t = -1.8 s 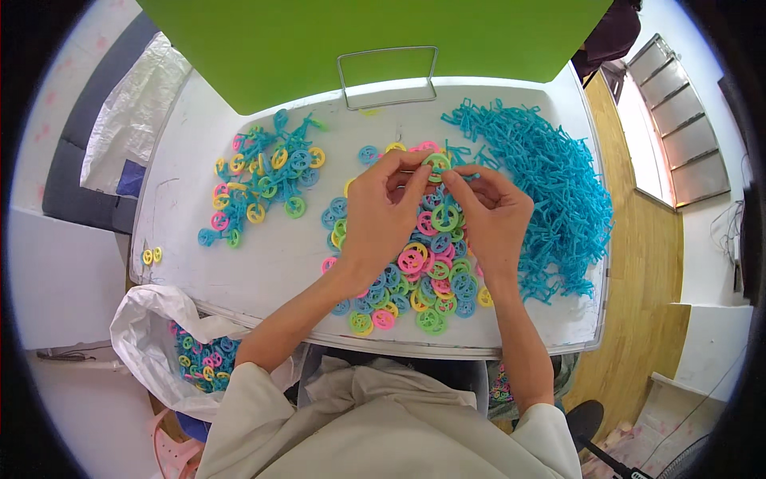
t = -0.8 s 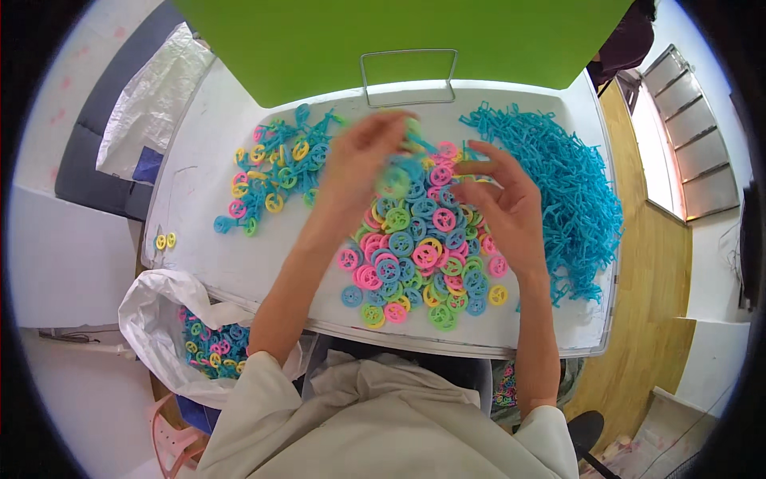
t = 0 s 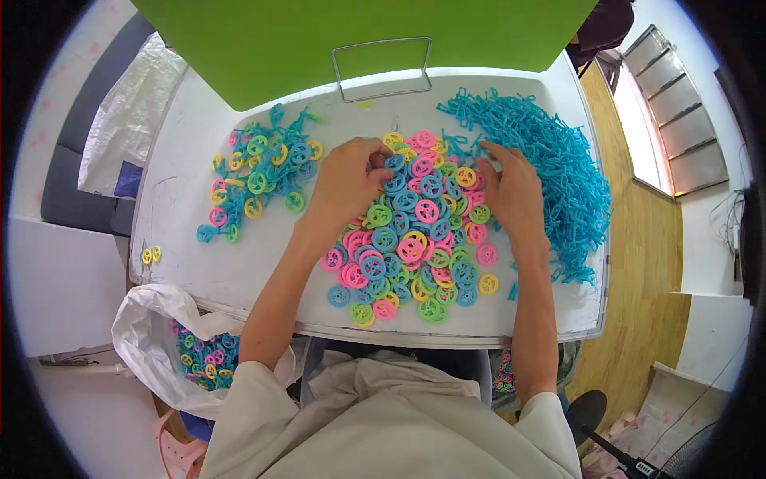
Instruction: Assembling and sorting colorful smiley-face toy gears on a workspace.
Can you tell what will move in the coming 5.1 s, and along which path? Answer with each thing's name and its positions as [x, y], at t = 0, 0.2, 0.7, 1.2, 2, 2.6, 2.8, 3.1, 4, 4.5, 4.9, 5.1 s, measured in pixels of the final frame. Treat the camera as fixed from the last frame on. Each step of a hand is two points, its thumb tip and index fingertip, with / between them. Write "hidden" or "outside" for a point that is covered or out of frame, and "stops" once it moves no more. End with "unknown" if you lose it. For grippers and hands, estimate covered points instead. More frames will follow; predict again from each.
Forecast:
blue toy wheel: [394, 163] [379, 153] [406, 146] [421, 166] [419, 173] [428, 158] [434, 160] [434, 158] [418, 157] [424, 180] hidden hidden
teal plastic toy frame: hidden [489, 163] [483, 152] [458, 161] [452, 167] [457, 158] [451, 166] [453, 164] [450, 147] [455, 160] [491, 156] [480, 164]
blue toy wheel: hidden hidden hidden hidden hidden hidden hidden hidden hidden [361, 146] [364, 153] [377, 150]
left hand: [386, 170]/[386, 155] [387, 155]/[388, 142] [399, 142]/[410, 134] [424, 158]/[432, 155] [426, 165]/[435, 162] [420, 156]/[427, 142] [423, 160]/[431, 146] [420, 160]/[427, 146] [427, 164]/[427, 137] [435, 168]/[441, 146] [376, 156]/[371, 142] [388, 152]/[380, 141]
right hand: [484, 162]/[486, 149] [480, 161]/[491, 152] [483, 164]/[493, 139] [454, 167]/[455, 160] [444, 179]/[456, 174] [443, 176]/[450, 147] [447, 172]/[450, 157] [444, 171]/[449, 159] [468, 156]/[464, 147] [464, 149]/[459, 128] [469, 155]/[466, 149] [463, 158]/[466, 150]

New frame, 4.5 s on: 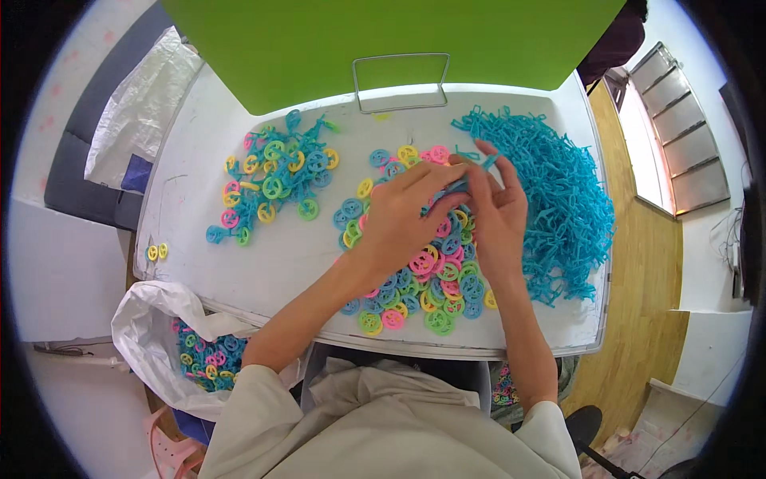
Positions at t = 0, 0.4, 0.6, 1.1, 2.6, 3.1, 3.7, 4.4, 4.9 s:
blue toy wheel: [438, 195] hidden hidden hidden [465, 218] [456, 221] [444, 204] hidden hidden
teal plastic toy frame: [469, 177] [503, 175] [492, 182] [464, 182] [466, 181] [462, 191] [461, 184] hidden hidden
blue toy wheel: [379, 158] [379, 164] [392, 162] [433, 176] [446, 178] [448, 173] [439, 172] hidden hidden
left hand: [449, 184]/[457, 163] [389, 168]/[385, 154] [402, 165]/[394, 154] [439, 171]/[443, 168] [439, 174]/[449, 159] [442, 176]/[444, 159] [430, 165]/[438, 156] [306, 122]/[315, 104] [393, 156]/[387, 142]
right hand: [478, 167]/[474, 145] [482, 173]/[479, 166] [476, 175]/[479, 167] [461, 181]/[460, 177] [462, 186]/[460, 172] [463, 179]/[460, 176] [461, 186]/[464, 172] [509, 199]/[512, 181] [481, 172]/[492, 149]

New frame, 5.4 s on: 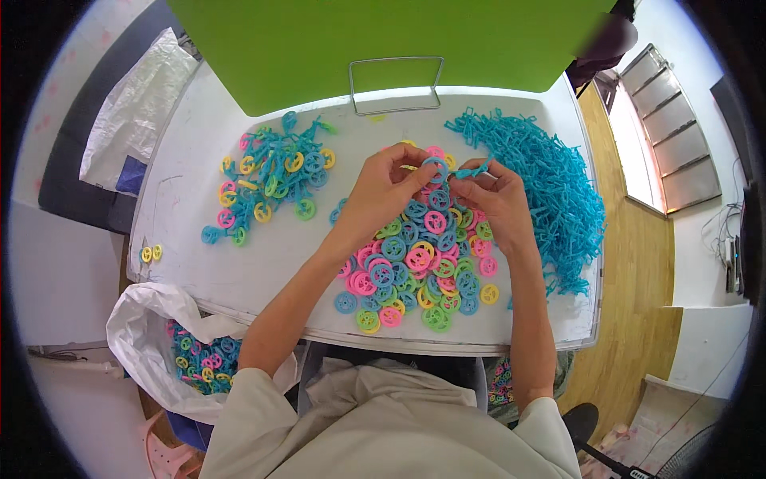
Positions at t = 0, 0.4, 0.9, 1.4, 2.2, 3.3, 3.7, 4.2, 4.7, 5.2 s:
blue toy wheel: [434, 171] [423, 178] [429, 171] [443, 175] [429, 172] hidden hidden [449, 214] [446, 214] [440, 201]
teal plastic toy frame: [470, 172] [451, 188] [457, 177] [464, 176] [457, 168] [463, 175] [451, 182] [456, 175] [455, 178] [449, 179]
left hand: [435, 169]/[432, 166] [419, 177]/[422, 173] [424, 171]/[426, 164] [424, 176]/[436, 159] [425, 175]/[433, 159] [430, 166]/[433, 161] [418, 170]/[420, 167] [421, 170]/[423, 161] stops
right hand: [456, 183]/[459, 167] [442, 196]/[448, 185] [442, 186]/[451, 171] [452, 177]/[446, 178] [452, 170]/[451, 154] [448, 180]/[445, 171] [435, 189]/[435, 179] [438, 185]/[439, 170] [447, 182]/[446, 173] [447, 181]/[452, 171]

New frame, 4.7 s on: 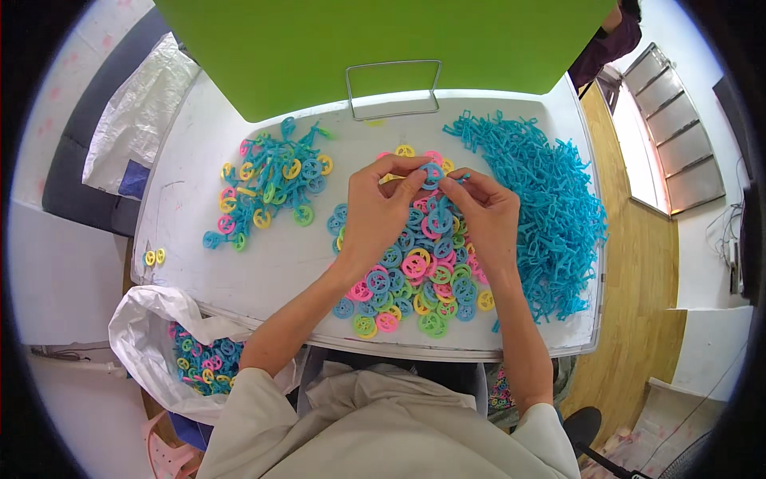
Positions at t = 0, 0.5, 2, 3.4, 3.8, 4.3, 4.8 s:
blue toy wheel: hidden hidden [422, 186] [423, 174] [422, 178] [432, 174] [435, 178]
teal plastic toy frame: hidden hidden [532, 180] [458, 184] [449, 190] [468, 174] [461, 186]
left hand: [423, 174]/[428, 162] [419, 171]/[420, 162] [419, 186]/[420, 184] [422, 168]/[423, 167] [422, 173]/[422, 178] [427, 171]/[436, 160] [426, 176]/[438, 160]
right hand: [444, 188]/[444, 178] [444, 187]/[449, 176] [518, 177]/[518, 167] [457, 191]/[455, 173] [446, 199]/[444, 186] [448, 185]/[450, 165] [447, 190]/[447, 175]

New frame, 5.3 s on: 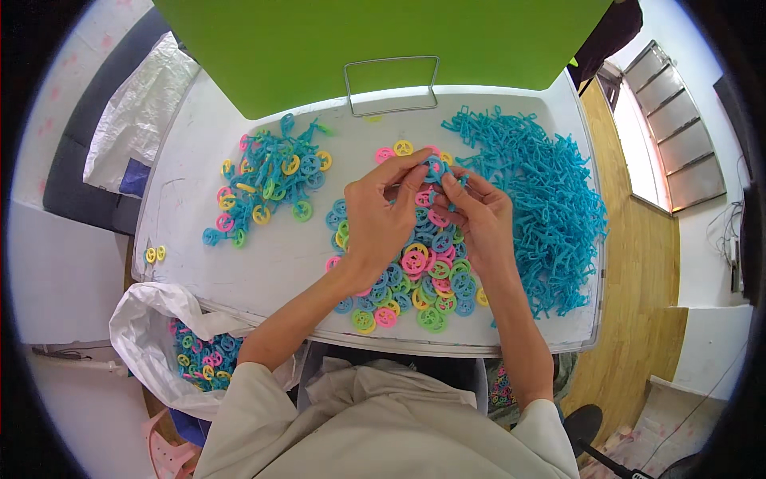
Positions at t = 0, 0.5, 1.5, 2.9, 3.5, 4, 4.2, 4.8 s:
blue toy wheel: [436, 168] [427, 172] [440, 180] hidden [441, 211] hidden hidden hidden
teal plastic toy frame: [458, 180] [464, 166] [462, 161] [451, 180] [451, 175] [449, 179] [443, 181] [277, 139]
blue toy wheel: hidden hidden hidden [420, 177] [428, 167] [428, 166] [427, 163] [264, 121]
left hand: [420, 172]/[429, 151] [427, 179]/[428, 159] [440, 186]/[435, 166] [418, 178]/[424, 171] [421, 170]/[426, 156] [422, 174]/[425, 155] [420, 172]/[422, 155] [259, 116]/[264, 111]
right hand: [445, 179]/[442, 169] [453, 181]/[459, 155] [475, 161]/[465, 153] [438, 185]/[437, 178] [443, 184]/[445, 169] [441, 180]/[446, 174] [439, 180]/[447, 175] [516, 175]/[516, 156]

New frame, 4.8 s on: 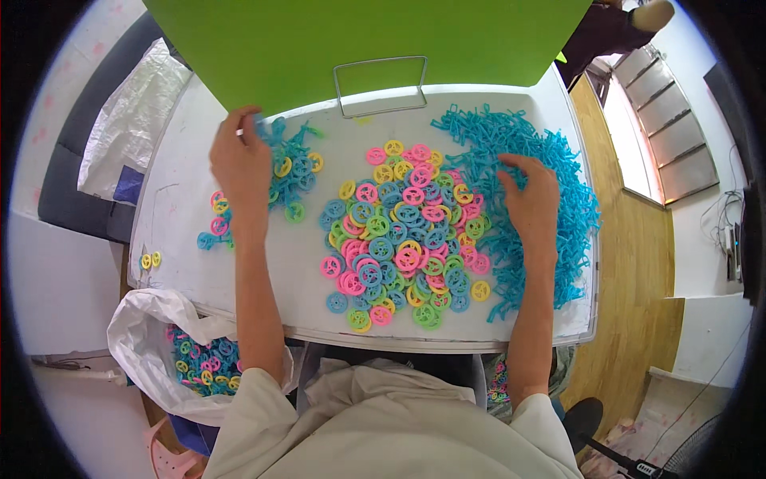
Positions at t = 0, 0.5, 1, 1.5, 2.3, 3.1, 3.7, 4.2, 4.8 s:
yellow toy wheel: [347, 189] [354, 188] [361, 187] [418, 183] [413, 169] [413, 172] [408, 177] [410, 182] [408, 186]
teal plastic toy frame: hidden hidden [489, 176] [451, 192] [440, 169] [447, 177] [441, 181] [441, 185] [438, 186]
left hand: [252, 120]/[257, 114] [350, 180]/[351, 167] [364, 182]/[355, 177] [419, 170]/[421, 174] [407, 159]/[416, 161] [414, 161]/[420, 162] [412, 172]/[413, 171] [411, 177]/[413, 174] [410, 182]/[411, 177]
right hand: [507, 172]/[507, 153] [478, 190]/[481, 174] [484, 185]/[491, 173] [431, 198]/[431, 189] [436, 185]/[437, 160] [435, 185]/[434, 159] [430, 188]/[425, 164] [429, 194]/[423, 172] [425, 197]/[421, 177]

